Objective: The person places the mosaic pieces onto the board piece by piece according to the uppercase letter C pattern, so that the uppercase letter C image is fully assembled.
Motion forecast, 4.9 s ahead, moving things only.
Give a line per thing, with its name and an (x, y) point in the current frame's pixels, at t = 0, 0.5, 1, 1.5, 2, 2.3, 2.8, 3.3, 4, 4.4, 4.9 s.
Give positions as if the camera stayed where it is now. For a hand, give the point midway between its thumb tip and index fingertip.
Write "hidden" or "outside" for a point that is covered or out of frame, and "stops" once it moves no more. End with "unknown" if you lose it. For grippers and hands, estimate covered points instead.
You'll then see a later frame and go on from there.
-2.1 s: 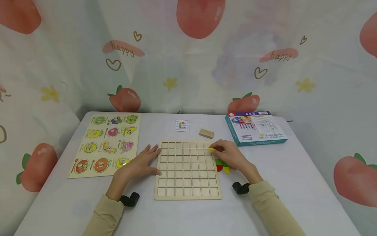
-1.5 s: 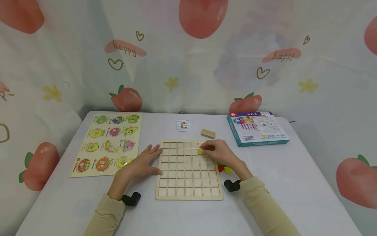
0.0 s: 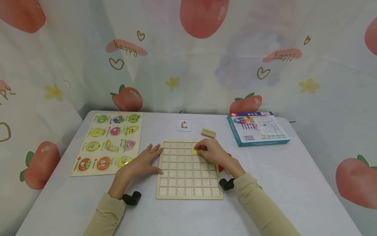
red square tile: hidden hidden hidden (227, 156) (227, 157) (227, 156) (228, 155) (225, 153) (211, 150) (203, 149) (192, 151)
right hand: (203, 150) (211, 152) (223, 156) (233, 155) (235, 153) (235, 154) (233, 156) (231, 153) (218, 150) (210, 149) (199, 149)

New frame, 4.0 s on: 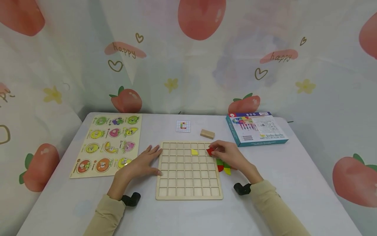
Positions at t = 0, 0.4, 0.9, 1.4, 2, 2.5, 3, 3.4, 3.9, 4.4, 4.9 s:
red square tile: (210, 151) (202, 149) (191, 151) (188, 151) stops
right hand: (217, 150) (209, 149) (199, 150) (195, 151) (198, 151) (200, 150) (213, 151) (226, 154) (236, 155) (239, 152) (236, 155)

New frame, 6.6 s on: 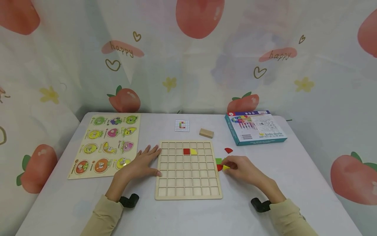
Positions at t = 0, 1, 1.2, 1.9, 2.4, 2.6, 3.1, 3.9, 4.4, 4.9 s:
yellow quarter-circle tile: (226, 167) (203, 158) (198, 154) (182, 151) stops
right hand: (229, 167) (209, 156) (204, 152) (188, 148) (186, 149) (186, 150) (194, 147) (210, 148) (220, 152) (224, 158)

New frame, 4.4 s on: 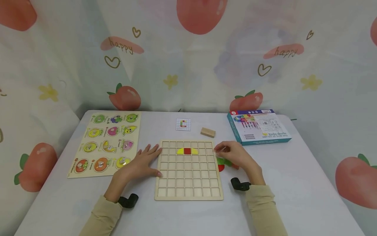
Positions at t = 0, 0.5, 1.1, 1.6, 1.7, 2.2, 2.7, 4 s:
green square tile: (220, 161) (220, 161) (220, 160) (221, 158) (221, 158) (221, 160) (211, 156) (183, 157)
right hand: (222, 152) (226, 159) (226, 158) (227, 157) (227, 157) (225, 155) (218, 151) (190, 157)

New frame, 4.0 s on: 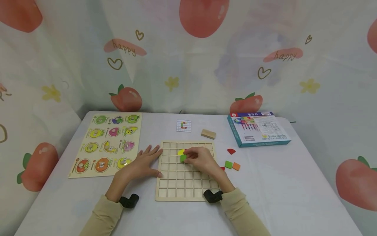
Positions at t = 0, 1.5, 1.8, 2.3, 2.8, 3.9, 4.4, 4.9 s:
green square tile: (229, 165) (229, 165) (228, 165) (226, 165) (228, 164) (228, 164) (218, 163) (205, 163)
right hand: (190, 158) (202, 158) (213, 158) (232, 162) (235, 164) (232, 162) (225, 160) (212, 162)

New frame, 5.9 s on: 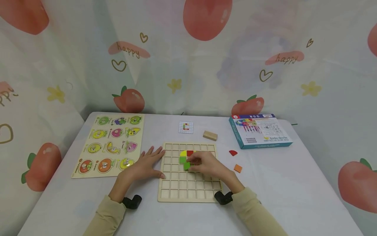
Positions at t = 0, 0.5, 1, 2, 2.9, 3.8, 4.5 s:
red quarter-circle tile: (224, 171) (224, 171) (224, 171) (224, 171) (223, 170) (224, 169) (214, 169)
right hand: (194, 166) (190, 167) (192, 167) (224, 162) (229, 171) (230, 169) (219, 168)

